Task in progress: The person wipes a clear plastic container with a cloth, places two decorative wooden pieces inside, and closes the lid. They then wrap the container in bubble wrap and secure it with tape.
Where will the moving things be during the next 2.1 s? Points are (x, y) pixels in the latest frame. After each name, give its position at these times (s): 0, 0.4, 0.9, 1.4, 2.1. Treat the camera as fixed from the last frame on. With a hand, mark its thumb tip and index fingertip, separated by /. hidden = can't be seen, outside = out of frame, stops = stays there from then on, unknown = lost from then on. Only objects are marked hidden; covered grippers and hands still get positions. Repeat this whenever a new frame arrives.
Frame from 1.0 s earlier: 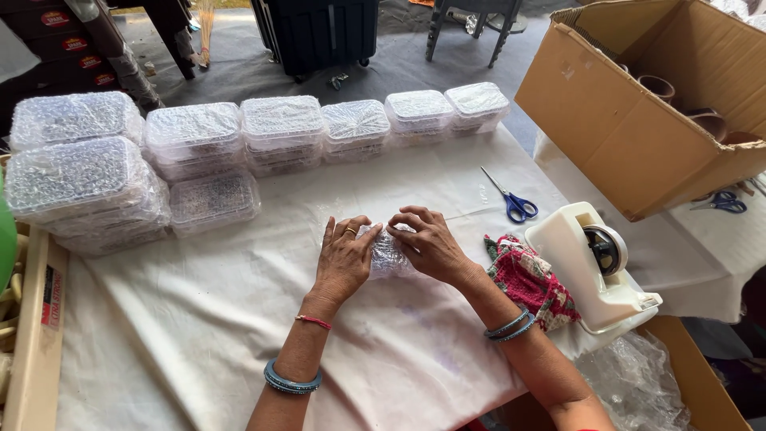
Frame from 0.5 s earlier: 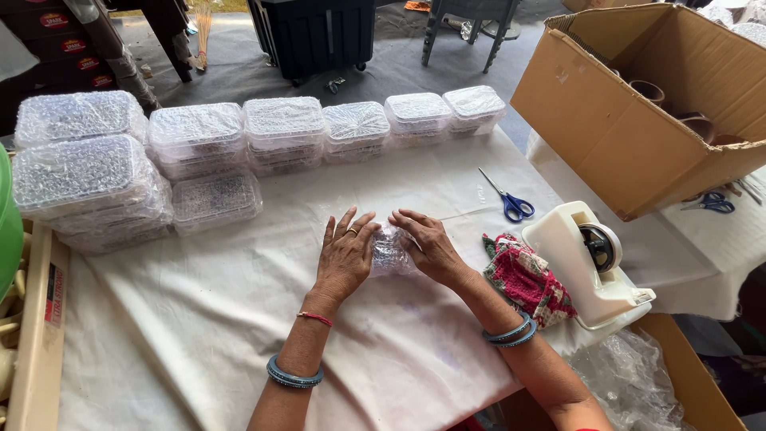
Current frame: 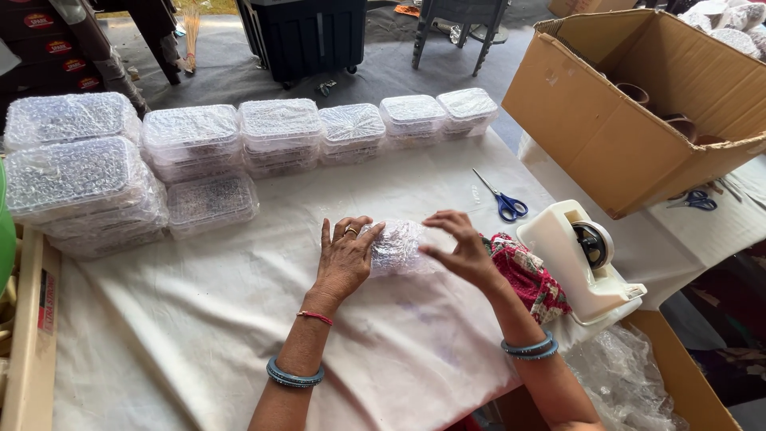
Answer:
left hand: (368, 246)/(382, 225) (367, 247)/(379, 218) (370, 247)/(389, 223) (362, 253)/(378, 214) (379, 246)/(398, 229)
right hand: (419, 248)/(422, 224) (408, 232)/(409, 231) (395, 279)/(397, 250) (393, 290)/(393, 255) (414, 277)/(410, 243)

